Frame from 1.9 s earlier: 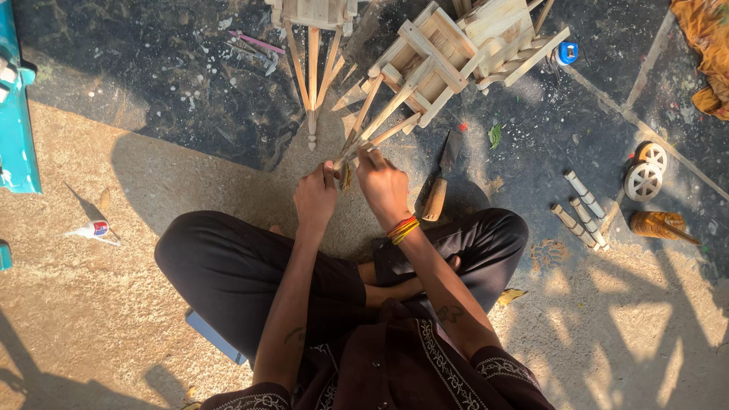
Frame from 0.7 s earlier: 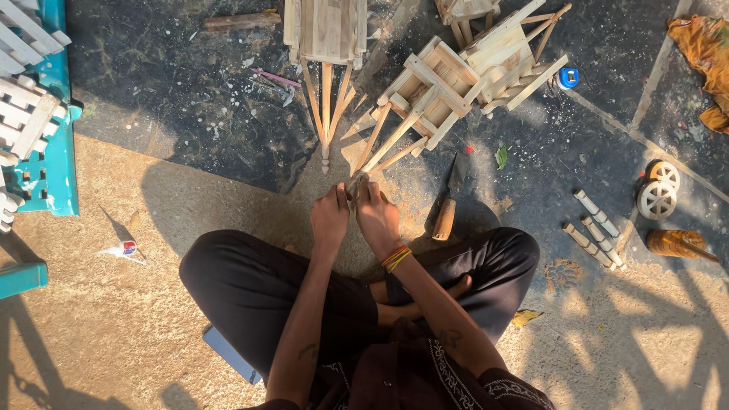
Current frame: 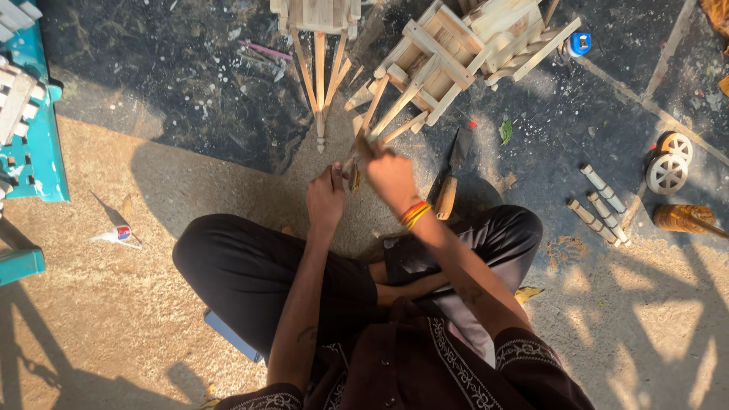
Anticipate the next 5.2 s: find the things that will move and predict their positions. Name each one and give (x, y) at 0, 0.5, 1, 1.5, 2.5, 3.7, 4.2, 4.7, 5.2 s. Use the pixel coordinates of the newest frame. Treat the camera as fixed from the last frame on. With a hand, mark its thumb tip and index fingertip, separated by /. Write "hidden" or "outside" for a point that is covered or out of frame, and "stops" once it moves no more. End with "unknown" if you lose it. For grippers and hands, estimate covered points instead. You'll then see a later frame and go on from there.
wooden toy cart: (424, 68) (429, 67) (431, 66) (433, 66) (436, 64) stops
left hand: (336, 164)/(345, 177) (338, 165)/(346, 178) (341, 164)/(346, 170) (342, 162)/(349, 174) (357, 168)/(352, 159) (358, 164)/(355, 156) (360, 167)/(355, 157) (361, 169)/(357, 160) (441, 392)/(519, 385)
right hand: (367, 159)/(361, 137) (373, 158)/(357, 140) (381, 161)/(368, 134) (378, 163)/(381, 165) (383, 146)/(367, 142) (378, 148)/(363, 145) (374, 143)/(361, 138) (380, 130)/(369, 134) (384, 140)/(367, 137)

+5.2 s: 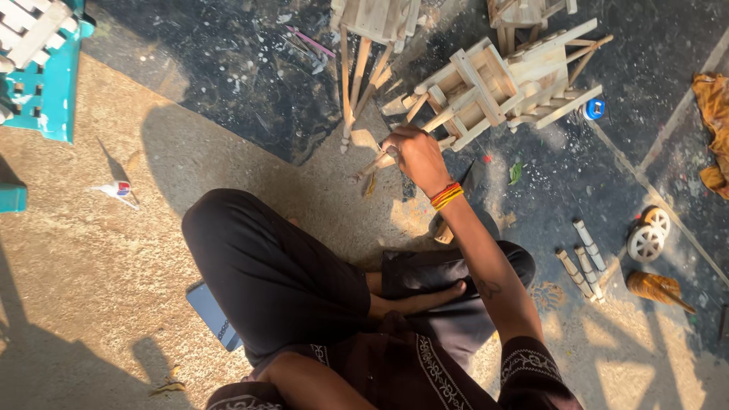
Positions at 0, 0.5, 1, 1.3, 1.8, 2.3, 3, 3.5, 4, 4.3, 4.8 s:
small piece of sandpaper: (391, 151) (388, 146) (391, 149) (394, 150) (392, 149) (389, 152) (379, 163) (382, 143) (434, 113) (427, 124) (393, 152)
left hand: (464, 409)/outside (333, 173)/(326, 159) (372, 180)/(367, 169) (374, 183)/(371, 171) (372, 182)/(369, 170) (372, 183)/(368, 173) (369, 183)/(365, 181) (368, 181)/(362, 174) (367, 179)/(359, 169) (365, 178)/(357, 171) (365, 169)/(371, 143)
right hand: (402, 155)/(387, 148) (400, 151)/(385, 141) (402, 155)/(387, 148) (403, 163)/(391, 150) (403, 159)/(391, 149) (399, 162)/(387, 155) (382, 177)/(380, 165) (404, 171)/(391, 153) (415, 155)/(410, 123) (417, 168)/(404, 139) (423, 179)/(416, 145)

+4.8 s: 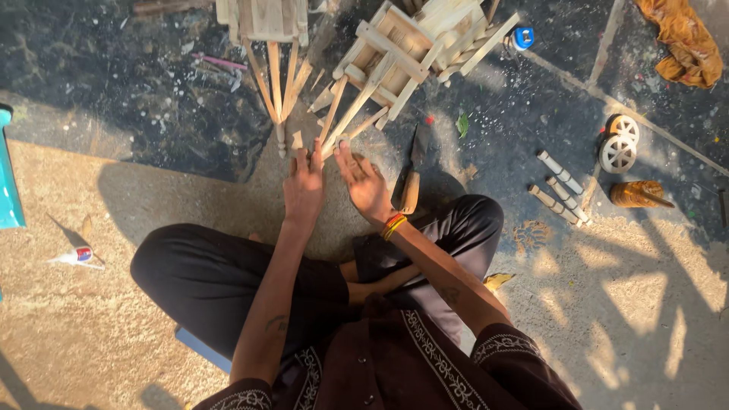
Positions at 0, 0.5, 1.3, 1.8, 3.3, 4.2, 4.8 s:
wooden toy cart: (383, 63) (384, 59) (378, 66) (367, 106) (150, 57) (156, 69) (199, 96)
small piece of sandpaper: (342, 142) (368, 115) (367, 218) (362, 219) (374, 221) (370, 216) (321, 200)
left hand: (320, 167)/(315, 141) (317, 167)/(307, 141) (315, 131)/(321, 87) (290, 141)/(292, 114) (185, 88)/(200, 101) (248, 155)/(249, 164) (289, 166)/(302, 189)
right hand: (380, 159)/(361, 128) (376, 162)/(361, 127) (385, 222)/(373, 211) (381, 225)/(368, 212) (394, 232)/(383, 218) (390, 226)/(379, 214) (328, 198)/(318, 185)

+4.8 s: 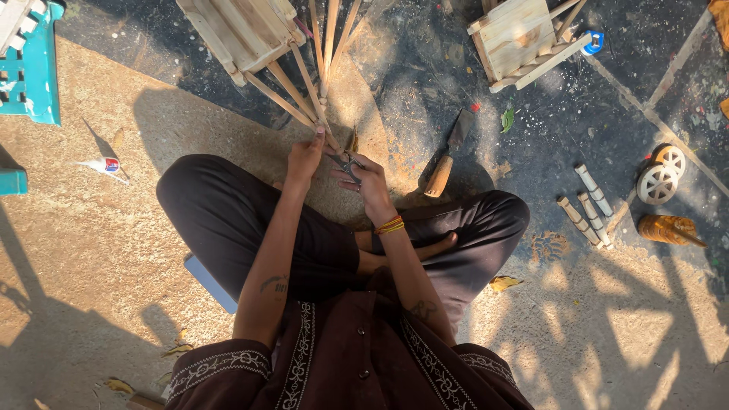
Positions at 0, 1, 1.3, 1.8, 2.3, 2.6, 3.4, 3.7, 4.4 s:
wooden toy cart: (248, 34) (253, 50) (255, 55) (249, 55) (253, 53) (252, 53) (242, 52) (235, 53) (302, 53)
small piece of sandpaper: (346, 166) (339, 181) (329, 180) (334, 185) (335, 181) (339, 179) (346, 174) (339, 176) (382, 182)
left hand: (321, 126)/(329, 152) (294, 110)/(318, 126) (289, 106)/(316, 119) (294, 110)/(318, 120) (298, 107)/(319, 117) (300, 109)/(322, 119) (298, 104)/(318, 111) (297, 104)/(314, 111) (366, 99)/(370, 116)
right hand: (354, 165)/(346, 151) (340, 170)/(334, 182) (325, 182)/(335, 175) (344, 173)/(342, 188) (334, 177)/(342, 191) (334, 180)/(352, 180) (336, 179)/(347, 184) (330, 189)/(344, 190) (386, 181)/(374, 196)

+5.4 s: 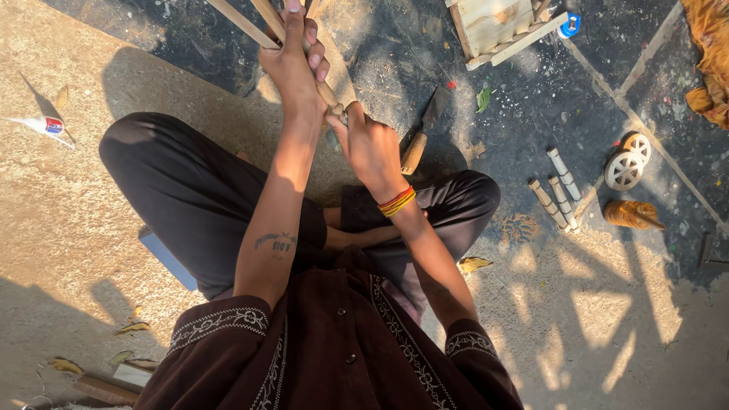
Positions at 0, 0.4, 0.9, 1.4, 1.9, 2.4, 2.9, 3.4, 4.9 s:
wooden toy cart: (268, 17) (256, 17) (239, 5) (265, 26) (279, 54) (299, 50) (287, 49) (278, 52) (247, 39)
small piece of sandpaper: (342, 116) (335, 119) (334, 126) (371, 146) (364, 180) (353, 204) (366, 178) (345, 187) (333, 180)
left hand: (295, 6)/(304, 20) (286, 11)/(297, 19) (290, 17)/(300, 25) (283, 11)/(294, 16) (255, 2)/(277, 22) (273, 15)/(297, 33) (298, 49)/(326, 59) (314, 53)/(333, 66) (313, 58)/(313, 74)
right hand: (328, 117)/(339, 125) (319, 124)/(343, 126) (319, 132)/(337, 134) (365, 154)/(367, 135) (368, 196)/(359, 145) (366, 197)/(362, 155) (356, 179)/(360, 168) (334, 192)/(334, 180) (341, 190)/(336, 165)

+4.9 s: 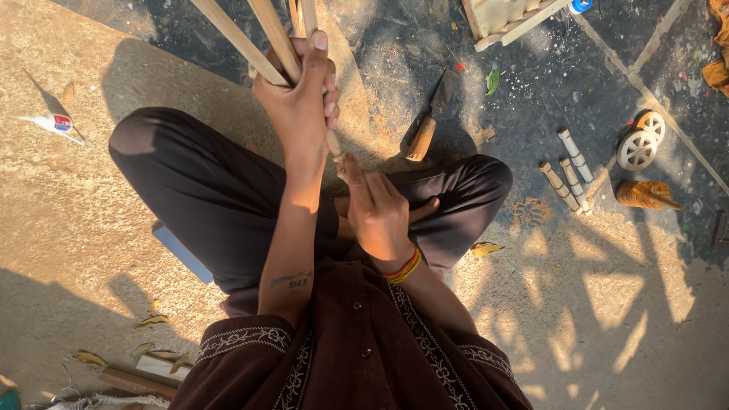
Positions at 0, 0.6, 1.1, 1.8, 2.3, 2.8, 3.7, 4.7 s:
wooden toy cart: (264, 25) outside outside outside stops
wooden toy cart: (508, 16) (508, 16) outside outside (380, 15) (368, 28) (370, 57) (371, 52)
small piece of sandpaper: (344, 169) (438, 119) hidden hidden hidden hidden (366, 87) (351, 103)
left hand: (321, 44)/(321, 60) outside outside (334, 94)/(322, 76) (343, 81)/(323, 70) (356, 135)/(359, 141) (370, 186)/(368, 185) (373, 188)/(375, 195)
right hand: (352, 179)/(347, 154) (441, 110)/(433, 130) (518, 38)/(506, 53) (379, 52)/(377, 42) (469, 71)/(479, 56) (396, 170)/(400, 165) (360, 107)/(360, 92) (359, 121)/(354, 93)

